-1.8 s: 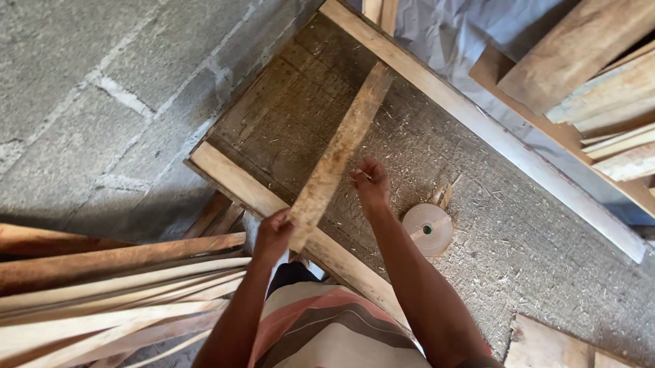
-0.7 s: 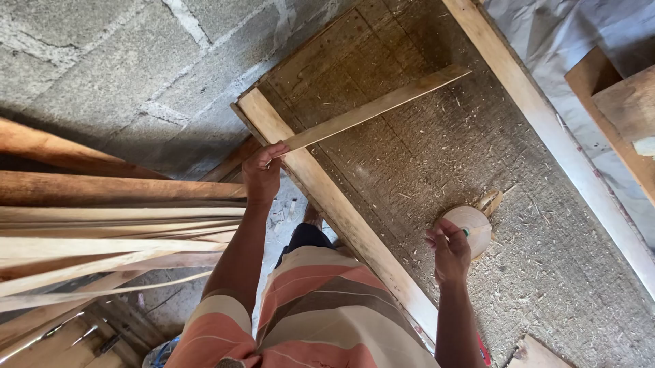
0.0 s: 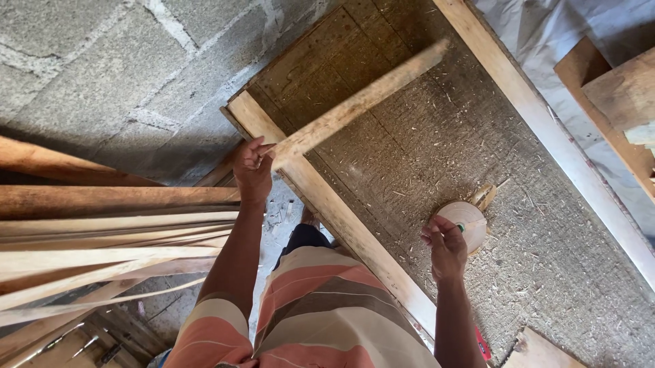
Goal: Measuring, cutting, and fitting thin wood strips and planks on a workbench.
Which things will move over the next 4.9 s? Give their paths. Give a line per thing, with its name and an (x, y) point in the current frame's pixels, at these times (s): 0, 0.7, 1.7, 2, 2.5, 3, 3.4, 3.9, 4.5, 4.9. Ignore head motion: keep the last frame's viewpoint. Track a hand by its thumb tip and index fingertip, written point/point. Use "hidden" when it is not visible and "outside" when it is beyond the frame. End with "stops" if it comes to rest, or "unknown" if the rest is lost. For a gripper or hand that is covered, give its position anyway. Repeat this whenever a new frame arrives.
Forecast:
thin mottled wood strip: (358, 105) (339, 56) (344, 51) (346, 51) (346, 51) (338, 49) (340, 50) (338, 49) (340, 48) (336, 45)
red utility knife: (482, 343) (482, 343) (482, 343) (482, 343) (482, 343) (480, 325) (479, 312) (482, 312) (444, 274) (404, 239)
left hand: (272, 155)/(268, 141) (259, 106)/(247, 107) (279, 108)/(263, 102) (284, 115)/(272, 102) (287, 117)/(272, 109) (279, 120)/(272, 104) (274, 117)/(273, 105) (271, 115)/(269, 105) (275, 122)/(271, 110) (274, 122)/(266, 114)
right hand: (433, 228)/(433, 220) (438, 234)/(438, 226) (452, 254)/(454, 247) (470, 277)/(482, 271) (463, 297)/(495, 286) (459, 307)/(490, 296) (465, 314)/(476, 306) (474, 317)/(483, 309) (446, 267)/(443, 254) (418, 222)/(407, 216)

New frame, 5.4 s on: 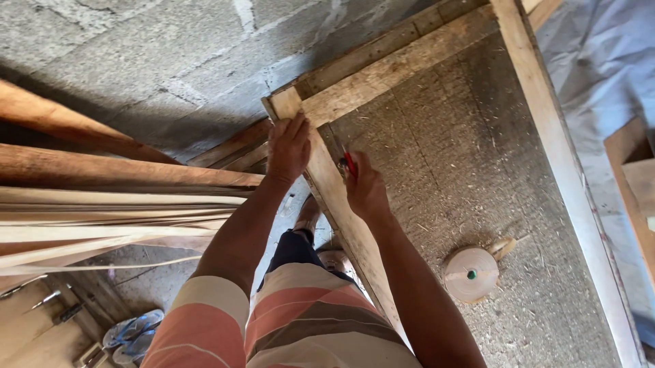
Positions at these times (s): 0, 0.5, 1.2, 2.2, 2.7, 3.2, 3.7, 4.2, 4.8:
thin mottled wood strip: (397, 67) (397, 61) (395, 56) (388, 57) (385, 58) (381, 56) (386, 57) (413, 95) (434, 114)
roll of tan tape: (471, 274) (471, 274) (471, 274) (471, 274) (471, 274) (471, 274) (471, 274) (471, 274) (477, 326)
red utility knife: (350, 164) (304, 112) (300, 106) (300, 112) (301, 121) (302, 124) (314, 138) (440, 276) outside
left hand: (307, 139)/(305, 121) (307, 139)/(305, 114) (305, 137)/(304, 111) (304, 133)/(300, 108) (302, 121)/(300, 113) (301, 115)/(298, 113) (301, 115)/(298, 114) (352, 118)/(354, 94) (381, 126)/(383, 111)
right hand: (347, 170)/(350, 156) (323, 131)/(320, 108) (324, 129)/(316, 106) (331, 139)/(319, 115) (334, 145)/(321, 122) (334, 151)/(320, 129) (339, 162)/(332, 141) (385, 280)/(389, 264) (437, 327)/(467, 323)

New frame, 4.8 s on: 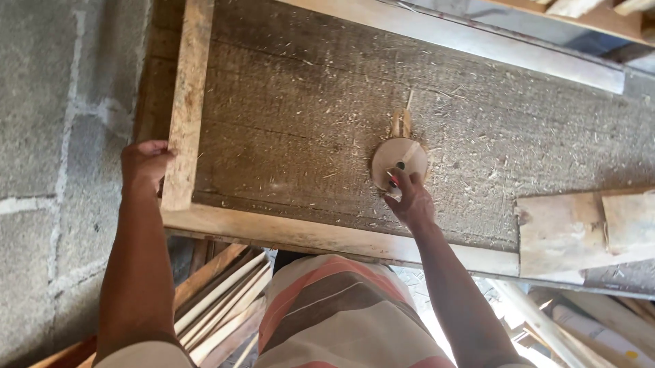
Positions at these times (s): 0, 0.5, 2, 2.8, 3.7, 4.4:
thin mottled wood strip: (189, 97) (233, 75) (340, 152) (337, 135) stops
roll of tan tape: (400, 165) (412, 173) (506, 187) stops
red utility knife: (393, 180) (396, 186) (446, 196) (432, 164) stops
left hand: (175, 153)/(163, 143) (269, 168)/(261, 161) (394, 170)/(389, 169) (402, 163)/(426, 153) stops
right hand: (385, 198)/(395, 171) (396, 199)/(403, 178) (445, 208)/(449, 199) (431, 181)/(438, 163) stops

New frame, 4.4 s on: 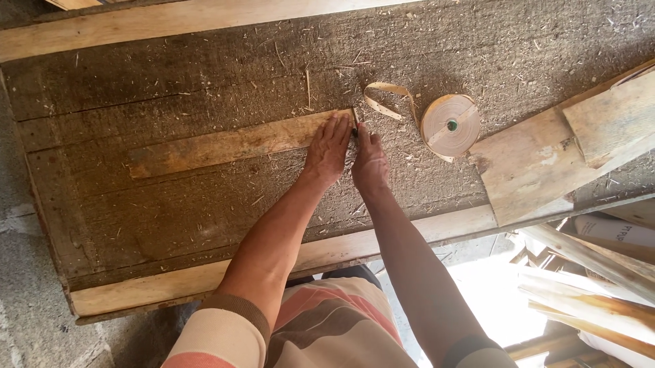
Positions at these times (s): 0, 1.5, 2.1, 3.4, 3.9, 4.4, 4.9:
red utility knife: (355, 130) (357, 144) (360, 160) (353, 131) (354, 139) (357, 155) (357, 133)
left hand: (329, 142)/(351, 118) (345, 136)/(341, 133) (346, 136)/(341, 135) (340, 134)/(343, 127) (337, 135)/(338, 140) (342, 134)/(339, 135) (346, 129)/(340, 134)
right hand: (367, 152)/(363, 124) (361, 164)/(365, 142) (369, 185)/(368, 158) (362, 152)/(362, 127) (366, 163)/(360, 137) (370, 183)/(364, 153) (360, 156)/(365, 133)

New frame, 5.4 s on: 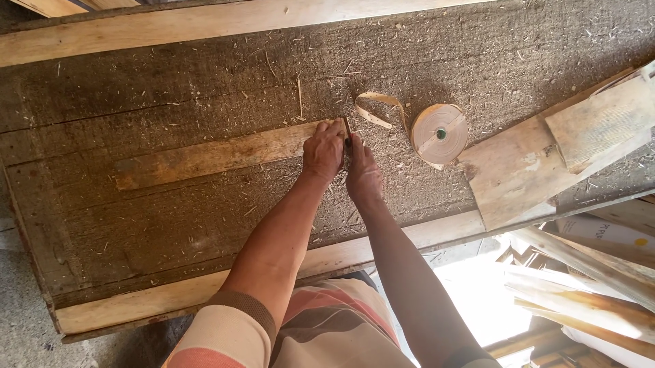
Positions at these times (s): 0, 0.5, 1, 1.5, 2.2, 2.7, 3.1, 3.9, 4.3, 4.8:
red utility knife: (348, 138) (351, 149) (358, 169) (347, 134) (346, 133) (350, 152) (354, 161) (348, 132) (345, 133) (351, 154)
right hand: (355, 162)/(358, 135) (363, 166)/(355, 144) (365, 185)/(360, 167) (358, 159)/(355, 131) (357, 155)/(352, 132) (362, 171)/(352, 150) (365, 175)/(357, 163) (359, 161)/(355, 127) (358, 157)/(353, 126) (364, 172)/(355, 149)

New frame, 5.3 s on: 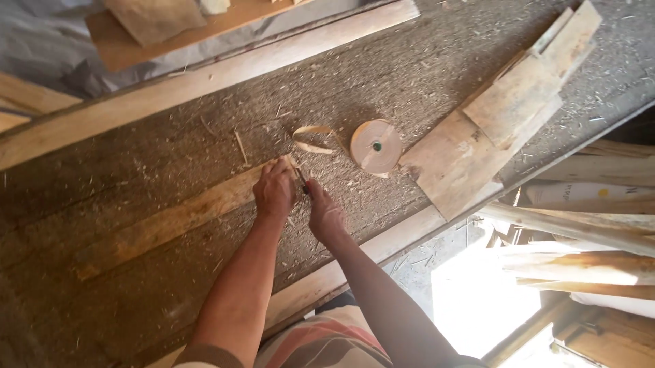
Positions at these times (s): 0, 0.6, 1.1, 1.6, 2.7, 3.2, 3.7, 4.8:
thin mottled wood strip: (186, 216) (210, 213) (212, 213) (203, 214) (224, 222) (222, 232) (219, 253) (116, 311)
red utility knife: (304, 184) (302, 166) (302, 165) (304, 168) (313, 163) (323, 171) (333, 188) (333, 188)
left hand: (289, 174)/(287, 173) (300, 175)/(297, 174) (267, 194)/(257, 171) (248, 206)/(241, 175) (264, 219)/(254, 193) (237, 237)/(229, 239) (225, 255)/(224, 259) (168, 324)/(170, 314)
right hand: (319, 204)/(311, 179) (313, 189)/(298, 167) (314, 188)/(300, 168) (320, 191)/(304, 172) (322, 160)/(304, 171) (317, 190)/(314, 187) (322, 233)/(317, 237) (295, 270)/(289, 261)

